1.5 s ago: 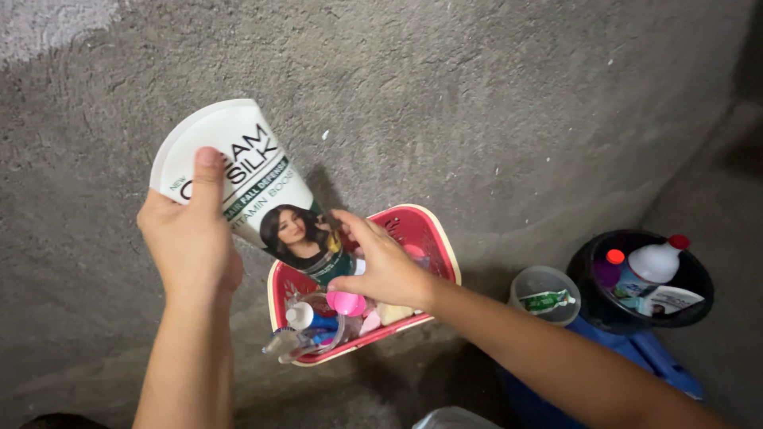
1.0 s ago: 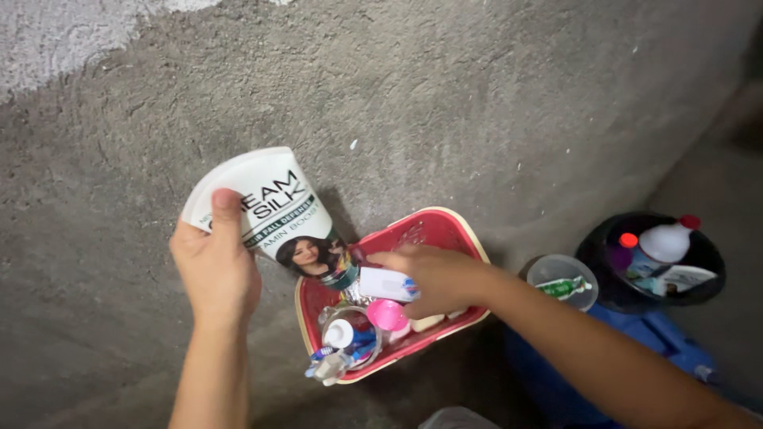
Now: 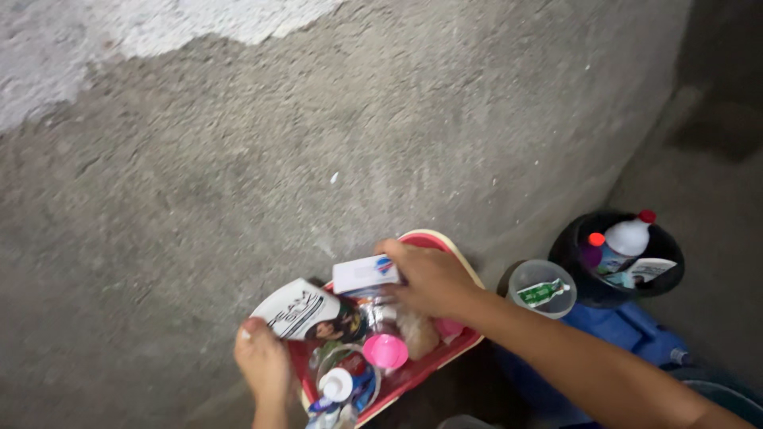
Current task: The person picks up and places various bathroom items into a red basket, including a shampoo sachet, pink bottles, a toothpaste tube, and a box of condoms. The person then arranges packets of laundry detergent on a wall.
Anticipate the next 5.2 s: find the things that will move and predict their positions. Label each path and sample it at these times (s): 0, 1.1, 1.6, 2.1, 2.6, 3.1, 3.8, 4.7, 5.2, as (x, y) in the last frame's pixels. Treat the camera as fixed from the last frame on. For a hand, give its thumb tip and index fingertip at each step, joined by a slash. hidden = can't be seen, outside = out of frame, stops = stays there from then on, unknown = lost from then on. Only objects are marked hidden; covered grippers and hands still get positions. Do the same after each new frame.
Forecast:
white Cream Silk conditioner pouch: (305, 315) hidden hidden hidden hidden hidden hidden (394, 337) (394, 337)
white and blue Safeguard soap box: (367, 278) (447, 275) (456, 263) (439, 240) (493, 205) (494, 204) (431, 250) (388, 292) (381, 306)
left hand: (252, 318)/(274, 316) (343, 300)/(315, 262) (342, 290)/(323, 257) (300, 289)/(307, 255) (327, 269)/(299, 239) (362, 293)/(340, 259) (339, 305)/(333, 269) (446, 357)/(434, 315) (441, 339)/(444, 331)
right hand: (381, 291)/(378, 254) (362, 185)/(355, 149) (375, 161)/(373, 136) (400, 235)/(361, 249) (416, 267)/(354, 273) (383, 339)/(397, 214) (395, 272)/(378, 205) (396, 289)/(352, 257) (395, 310)/(359, 274)

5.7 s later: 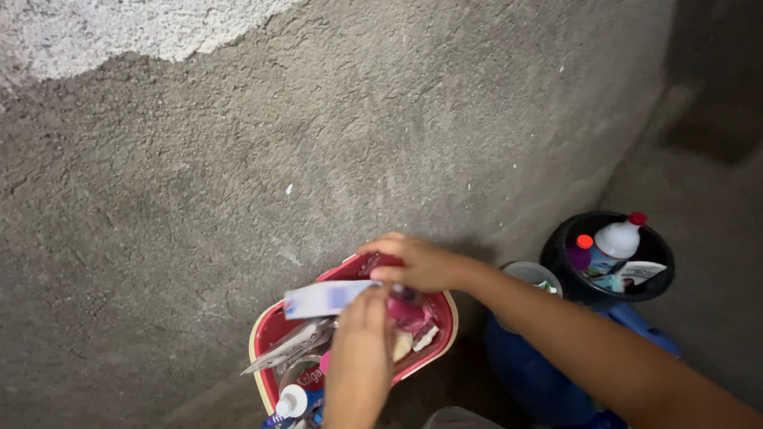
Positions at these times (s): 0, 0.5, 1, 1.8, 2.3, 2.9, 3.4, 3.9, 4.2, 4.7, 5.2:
small pink Sunsilk bottle: (405, 309) (354, 271) (345, 281) (345, 267) (347, 266) (369, 269) (397, 318) (405, 336) hidden hidden hidden
large pink Sunsilk bottle: (327, 363) (327, 363) (327, 363) (327, 363) (327, 363) (327, 363) (342, 353) (351, 346) (337, 314) (333, 294) (332, 294)
left hand: (388, 325)/(381, 285) (308, 244)/(299, 218) (286, 234)/(289, 229) (273, 247)/(283, 221) (279, 230)/(282, 221) (372, 266)/(349, 238) (368, 382)/(361, 336) (355, 363)/(345, 329) (341, 298)/(302, 282) (296, 240)/(280, 241) (273, 237)/(270, 244)
right hand: (375, 279)/(358, 251) (381, 312)/(355, 261) (377, 361)/(356, 252) (404, 275)/(354, 295) (403, 271)/(357, 298) (373, 317)/(363, 277) (404, 337)/(387, 307) (398, 355)/(375, 317) (379, 350)/(366, 303) (371, 351)/(364, 292) (375, 364)/(365, 283)

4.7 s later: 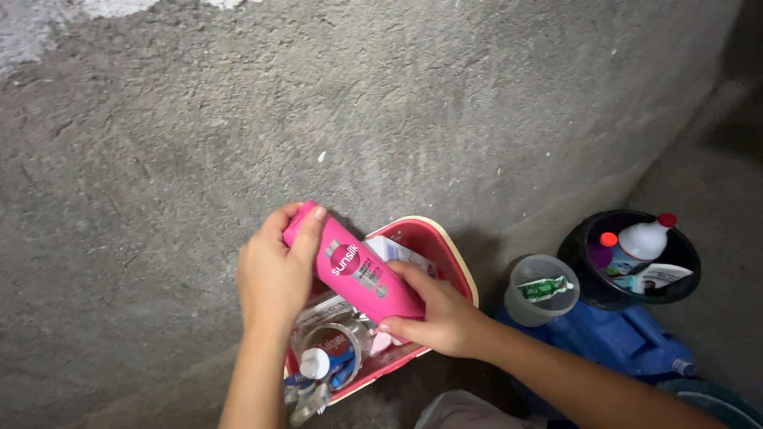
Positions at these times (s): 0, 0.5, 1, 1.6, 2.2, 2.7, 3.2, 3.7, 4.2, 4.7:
white and blue Safeguard soap box: (399, 255) (399, 255) (399, 255) (399, 255) (399, 255) (399, 238) (457, 264) stops
large pink Sunsilk bottle: (354, 269) (352, 270) (354, 257) (346, 257) (337, 264) (367, 287) (371, 312) stops
left hand: (319, 212)/(302, 211) (296, 207)/(291, 213) (277, 216)/(289, 205) (278, 216)/(272, 214) (295, 230)/(269, 216) (374, 306)/(367, 252) (357, 330)/(358, 286) (335, 332)/(291, 282) (315, 325)/(277, 305) (362, 367)/(318, 333)
right hand: (386, 328)/(383, 269) (389, 341)/(385, 260) (411, 319)/(382, 262) (418, 274)/(367, 271) (393, 316)/(374, 266) (391, 314)/(383, 268) (398, 310)/(371, 276) (381, 328)/(349, 282) (381, 330)/(366, 279) (383, 355)/(350, 326)

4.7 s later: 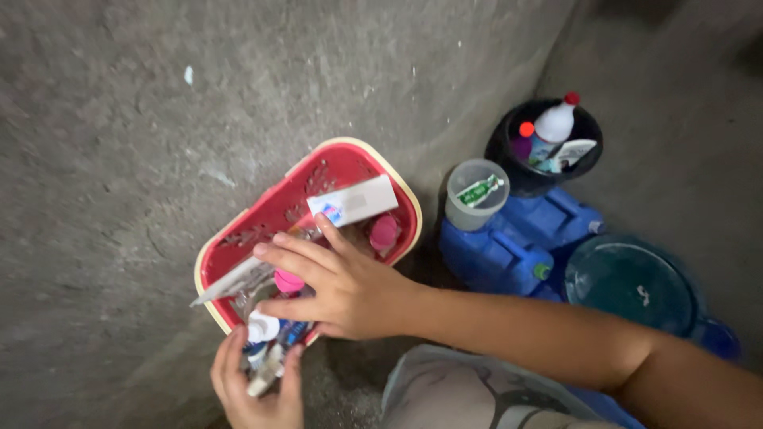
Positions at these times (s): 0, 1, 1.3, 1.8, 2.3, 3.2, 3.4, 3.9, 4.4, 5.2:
large pink Sunsilk bottle: (290, 279) (313, 278) (310, 292) (310, 290) (329, 303) (329, 303) (329, 303) (329, 303) (329, 303) hidden
left hand: (300, 348)/(238, 329) (283, 348)/(243, 346) (283, 352)/(248, 348) (268, 350)/(243, 343) (242, 343)/(228, 341) (235, 316)/(234, 302) (225, 319)/(227, 306) (226, 350)/(229, 343) (366, 324)/(361, 314) (525, 172)/(513, 144)
right hand: (310, 330)/(262, 311) (349, 314)/(347, 308) (352, 332)/(340, 325) (348, 320)/(331, 313) (379, 305)/(354, 300) (379, 170)/(377, 153) (389, 168)/(384, 159) (399, 200)/(394, 183) (483, 220)/(477, 187) (580, 179)/(580, 141)

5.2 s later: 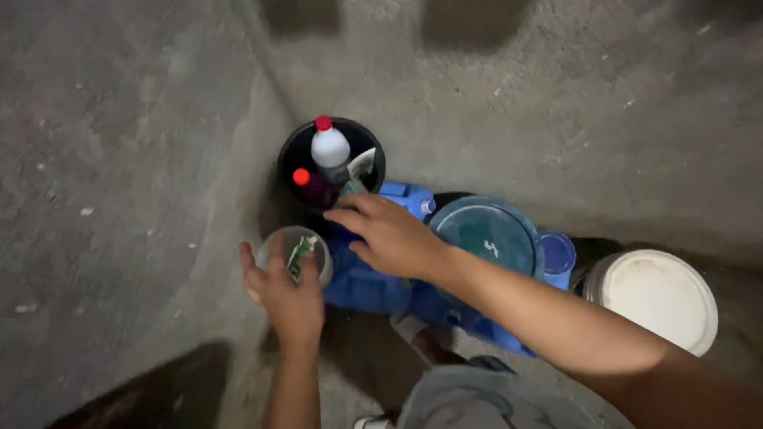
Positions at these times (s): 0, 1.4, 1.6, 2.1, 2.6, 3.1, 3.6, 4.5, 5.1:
purple bottle with orange cap: (312, 187) (313, 195) (313, 197) (317, 202) (314, 209) hidden hidden hidden hidden
white and teal printed pouch: (360, 167) (359, 167) (370, 165) (369, 178) (369, 190) hidden hidden hidden hidden
left hand: (308, 256)/(277, 234) (315, 199)/(299, 178) (310, 196)/(297, 179) (316, 200)/(302, 179) (341, 223)/(337, 229) (328, 179)/(318, 157) (320, 185)/(296, 158) outside unknown
right hand: (356, 249)/(328, 214) (350, 202)/(331, 185) (355, 187)/(347, 173) (359, 181)/(356, 176) (351, 221)/(346, 210) (329, 169)/(311, 141) (343, 174)/(317, 148) (260, 13)/outside unknown

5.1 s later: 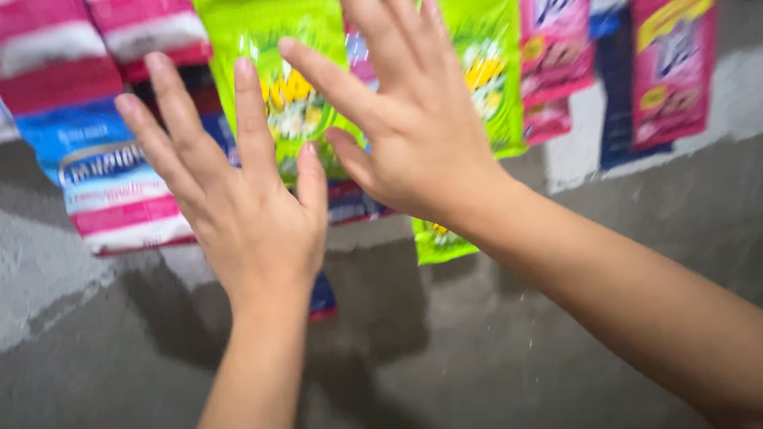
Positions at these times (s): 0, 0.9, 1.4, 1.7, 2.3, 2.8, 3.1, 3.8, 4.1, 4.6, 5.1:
green Pride detergent sachet strip: (477, 95) (491, 21) (493, 17) (481, 14) (514, 9) (458, 33) (453, 8) outside outside outside outside
green Pride detergent sachet strip: (280, 83) outside outside outside (751, 14) stops
pink Del fabric softener sachet strip: (671, 72) (671, 72) (671, 72) (671, 72) outside outside outside (615, 12) outside outside outside
left hand: (309, 156)/(249, 76) (320, 136)/(229, 52) (237, 18)/outside outside (502, 14)/outside (527, 114)/(511, 75) (560, 36)/outside outside outside outside outside
right hand: (335, 137)/(290, 50) (424, 79)/outside (435, 7)/outside outside outside (646, 33)/outside (594, 22)/outside outside outside outside outside

